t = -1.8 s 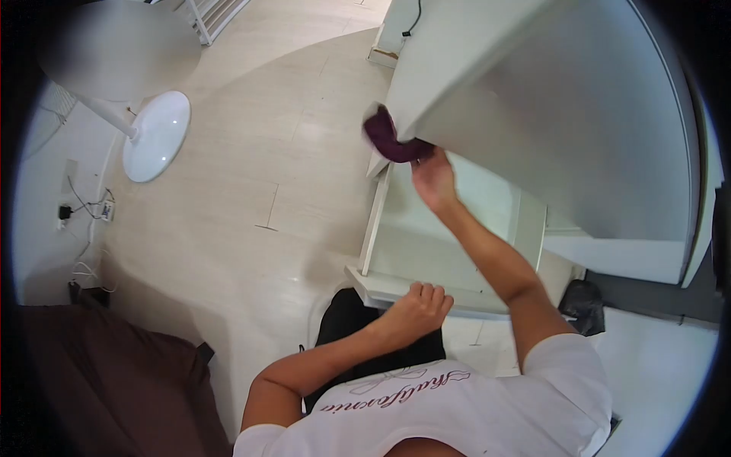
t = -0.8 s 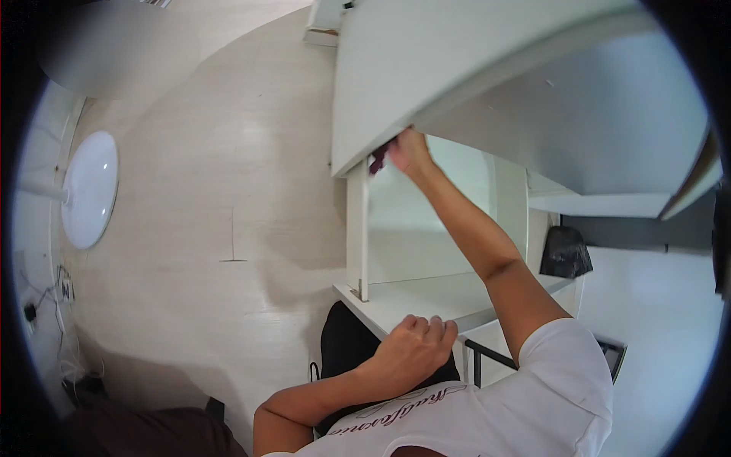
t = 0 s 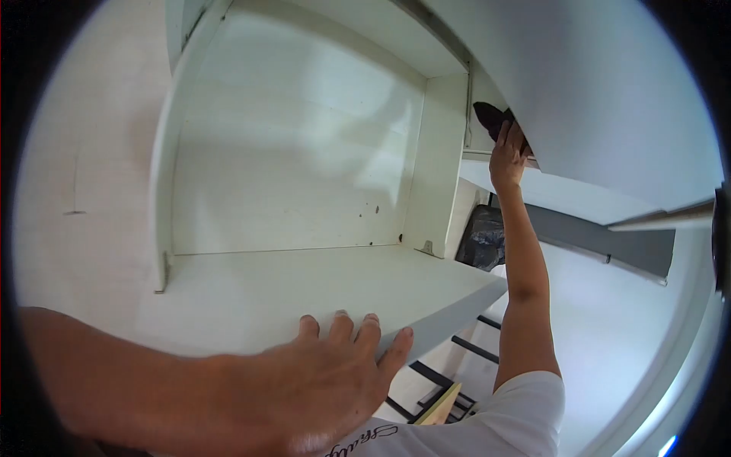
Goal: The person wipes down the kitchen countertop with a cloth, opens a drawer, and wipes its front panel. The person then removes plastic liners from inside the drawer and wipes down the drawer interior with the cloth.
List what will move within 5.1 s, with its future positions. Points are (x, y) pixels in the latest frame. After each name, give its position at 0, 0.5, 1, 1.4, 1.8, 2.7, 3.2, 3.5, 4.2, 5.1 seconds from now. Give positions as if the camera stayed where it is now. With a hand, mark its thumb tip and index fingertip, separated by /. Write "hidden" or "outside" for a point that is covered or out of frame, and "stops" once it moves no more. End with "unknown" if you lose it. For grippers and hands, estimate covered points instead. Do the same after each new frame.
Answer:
purple cloth: (496, 121) (488, 70) (500, 63) (485, 132) (475, 140) outside outside outside hidden (218, 10)
left hand: (350, 398)/(398, 332) (385, 392)/(384, 319) (404, 390)/(379, 324) (367, 395)/(380, 319) (346, 389)/(376, 322) (179, 198)/(227, 156) (170, 210)/(221, 169) (169, 212)/(217, 174) (169, 219)/(213, 184) (167, 204)/(196, 146)
right hand: (495, 132)/(500, 113) (488, 85)/(484, 68) (497, 79)/(495, 63) (493, 146)/(488, 134) (472, 158)/(467, 145) unknown

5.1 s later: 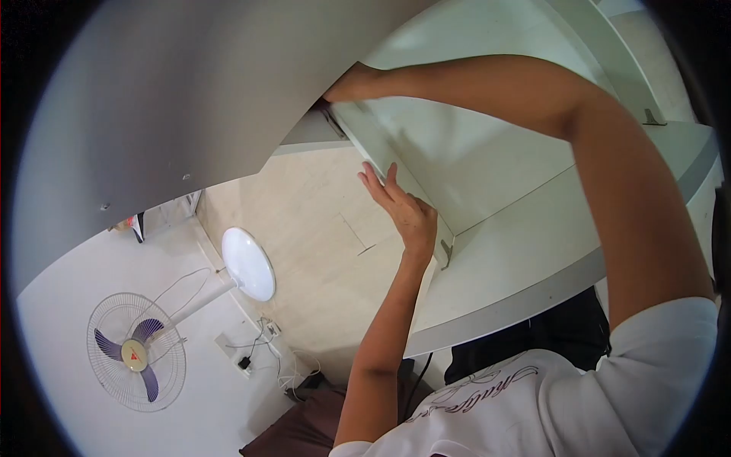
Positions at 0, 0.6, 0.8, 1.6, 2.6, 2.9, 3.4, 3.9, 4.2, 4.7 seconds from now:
purple cloth: (322, 104) (352, 134) (299, 74) outside hidden (673, 371) (668, 362) stops
translucent plastic liner: (485, 131) (485, 131) (485, 131) (485, 131) (517, 133) (527, 142) (577, 174) (675, 242) hidden hidden
translucent plastic liner: hidden hidden hidden hidden hidden hidden hidden hidden (499, 120) (476, 95)
left hand: (405, 202)/(392, 166) (411, 197)/(384, 166) (410, 196)/(391, 164) (429, 177)/(438, 143) (441, 137)/(450, 111) (434, 138)/(440, 98) (471, 184)/(480, 128) (659, 216)/(645, 146) (442, 85)/(427, 92) (408, 113)/(405, 120)
right hand: (311, 89)/(294, 78) (361, 126)/(346, 122) (294, 60)/(288, 50) outside unknown

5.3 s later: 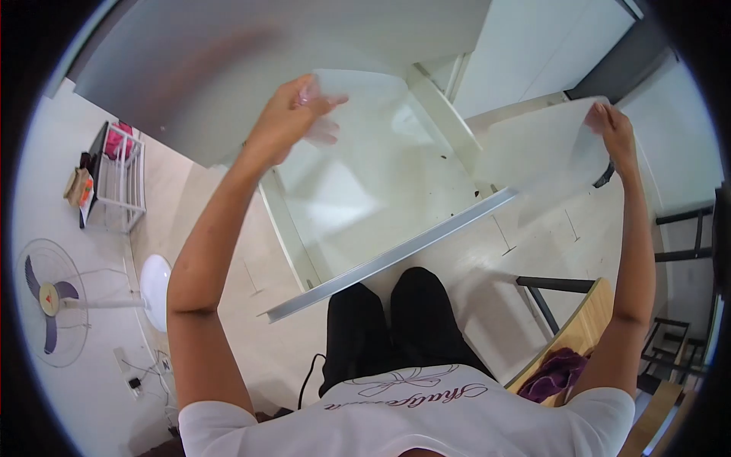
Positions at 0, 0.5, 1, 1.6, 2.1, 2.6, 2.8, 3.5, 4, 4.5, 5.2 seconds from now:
purple cloth: (554, 375) (554, 375) (554, 375) (554, 375) (554, 375) (554, 375) (554, 375) (483, 159) (344, 145) (379, 112) (307, 164)
translucent plastic liner: (543, 154) (591, 152) (671, 108) hidden hidden hidden hidden hidden hidden hidden hidden
translucent plastic liner: (360, 160) (494, 64) hidden hidden hidden hidden hidden hidden hidden hidden hidden
left hand: (326, 98)/(312, 101) outside unknown
right hand: (599, 101)/(594, 102) (640, 111)/(637, 114) unknown

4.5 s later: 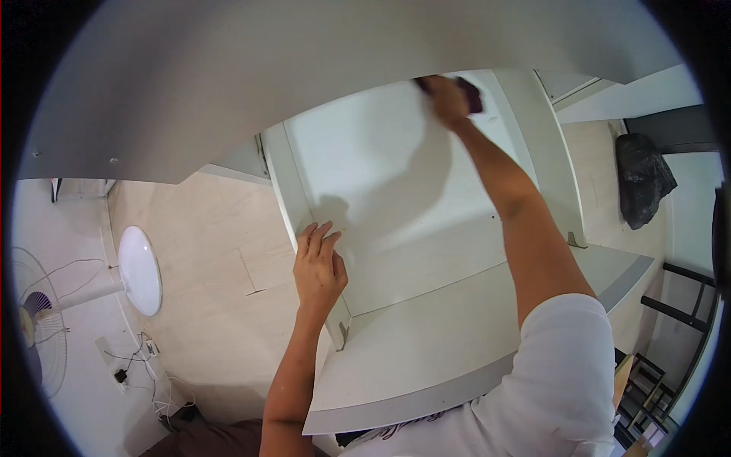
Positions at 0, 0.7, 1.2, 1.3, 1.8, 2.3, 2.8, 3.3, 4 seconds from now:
purple cloth: (459, 93) (345, 143) (332, 166) (323, 137) (397, 119) (373, 227) (367, 137) (517, 198) (363, 321)
left hand: (329, 251)/(337, 233) (314, 266)/(328, 233) (317, 271)/(325, 241) (317, 269)/(326, 240) (316, 273)/(328, 243) (318, 268)/(328, 239) (392, 256)/(411, 227) (388, 269)/(401, 236) (277, 313)/(272, 287)
right hand: (434, 87)/(428, 76) (328, 183)/(306, 180) (308, 148)/(286, 144) (298, 129)/(282, 123) (359, 95)/(360, 79) (375, 262)/(365, 267) (379, 141)/(365, 124) (511, 210)/(521, 176) (354, 328)/(355, 323)

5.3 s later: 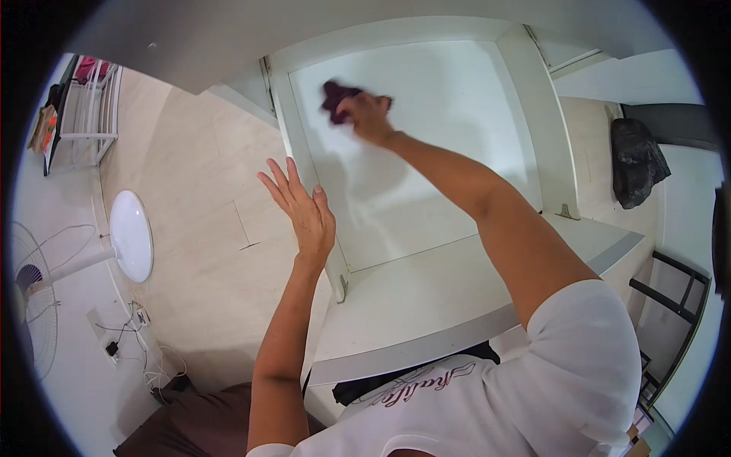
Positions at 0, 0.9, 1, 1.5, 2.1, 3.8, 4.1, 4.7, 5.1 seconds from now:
purple cloth: (346, 103) (348, 300) (279, 305) (317, 118) (450, 47) (354, 37) (422, 33) (488, 35) (489, 40)
left hand: (317, 183)/(292, 155) (243, 185)/(224, 163) (180, 197)/(169, 175) (267, 172)/(247, 145) (298, 190)/(310, 134) (303, 190)/(317, 148) (303, 190)/(316, 150) (397, 229)/(434, 197) (394, 220)/(433, 196)
right hand: (353, 119)/(344, 113) (319, 287)/(317, 284) (256, 291)/(251, 285) (315, 113)/(296, 95) (440, 56)/(441, 46) (343, 29)/(359, 24) (425, 27)/(432, 25) (478, 25)/(494, 25) (467, 31)/(477, 33)

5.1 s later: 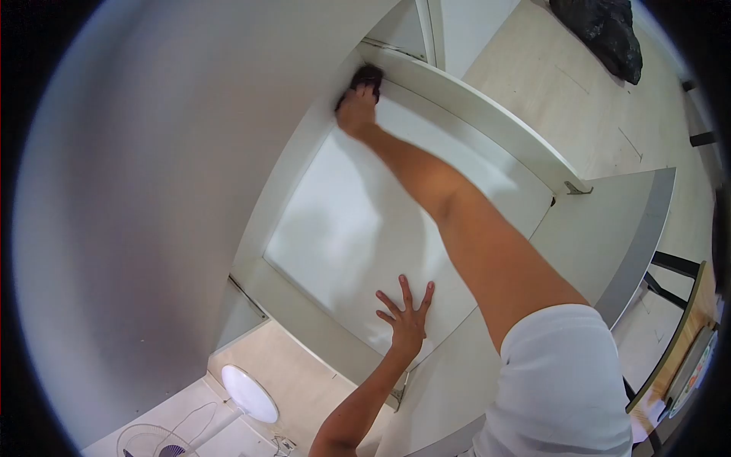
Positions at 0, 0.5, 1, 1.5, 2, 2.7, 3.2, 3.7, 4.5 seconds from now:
purple cloth: (363, 83) (482, 207) (402, 185) (374, 127) (517, 212) (395, 400) (294, 402) (446, 190) (372, 123)
left hand: (413, 319)/(431, 281) (414, 317)/(430, 280) (418, 323)/(429, 281) (415, 318)/(427, 279) (410, 313)/(412, 282) (291, 401)/(276, 389) (248, 422)/(235, 417) (318, 351)/(309, 336) (319, 356)/(305, 326)
right hand: (338, 101)/(349, 89) (461, 199)/(427, 196) (427, 173)/(408, 185) (386, 134)/(370, 131) (533, 237)/(508, 229) (388, 400)/(384, 403) (286, 395)/(278, 396) (434, 218)/(423, 198) (370, 144)/(360, 128)

